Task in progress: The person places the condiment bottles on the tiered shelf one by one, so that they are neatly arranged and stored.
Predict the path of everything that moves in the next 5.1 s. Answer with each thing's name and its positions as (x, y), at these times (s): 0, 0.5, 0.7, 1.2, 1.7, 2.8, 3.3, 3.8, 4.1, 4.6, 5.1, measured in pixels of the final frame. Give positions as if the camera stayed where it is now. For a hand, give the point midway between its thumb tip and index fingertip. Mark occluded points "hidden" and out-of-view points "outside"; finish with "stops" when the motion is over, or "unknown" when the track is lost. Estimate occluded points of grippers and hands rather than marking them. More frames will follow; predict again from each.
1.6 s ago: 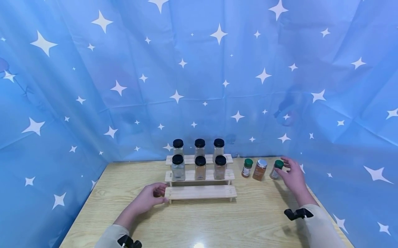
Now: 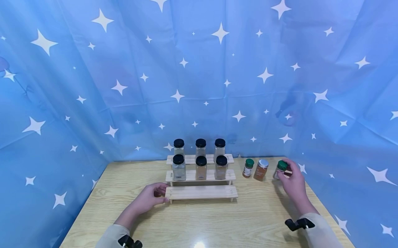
green-capped jar of pale spice: (280, 170) (272, 174) (265, 176) (250, 181) (232, 185) (205, 185) (196, 186) (187, 186) (183, 186) stops
right hand: (286, 165) (277, 169) (271, 171) (254, 176) (236, 180) (207, 182) (198, 183) (188, 184) (184, 184) stops

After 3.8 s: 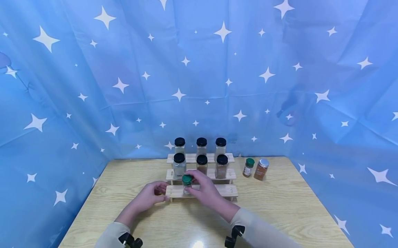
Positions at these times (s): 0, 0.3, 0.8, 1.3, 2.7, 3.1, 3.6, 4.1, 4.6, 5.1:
right hand: (189, 182) (185, 182) (182, 182) (182, 182) (197, 183) (212, 184) (245, 173) (263, 164) (269, 161) (269, 161)

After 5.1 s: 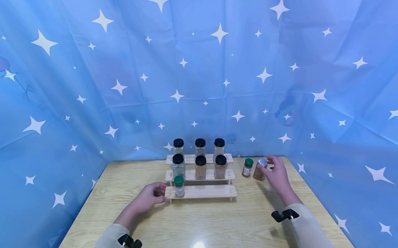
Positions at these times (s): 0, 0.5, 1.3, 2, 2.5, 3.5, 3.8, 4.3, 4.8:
silver-capped jar of orange spice: (260, 169) (260, 169) (262, 169) (256, 172) (244, 176) (217, 183) (210, 184) (204, 184) (202, 185)
right hand: (268, 161) (266, 163) (267, 164) (260, 167) (248, 172) (219, 180) (212, 181) (206, 180) (204, 181)

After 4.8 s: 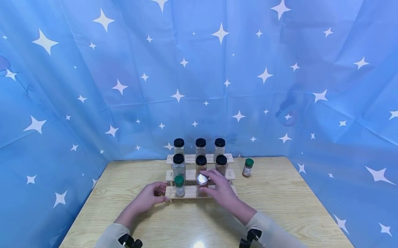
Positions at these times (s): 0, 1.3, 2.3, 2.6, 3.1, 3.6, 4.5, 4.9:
right hand: (204, 181) (205, 181) (230, 171) (242, 165) (254, 161) (254, 161) (252, 163) (252, 163)

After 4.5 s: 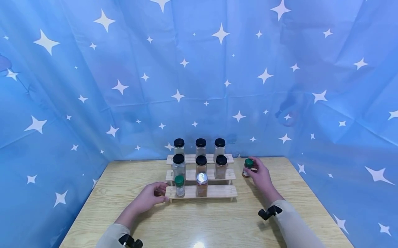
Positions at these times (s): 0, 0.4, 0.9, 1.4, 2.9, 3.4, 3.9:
green-capped jar with red and white label: (248, 167) (247, 167) (248, 167) (246, 170) (225, 184) (221, 186) (222, 185)
right hand: (252, 163) (251, 163) (253, 163) (249, 165) (228, 181) (224, 183) (225, 182)

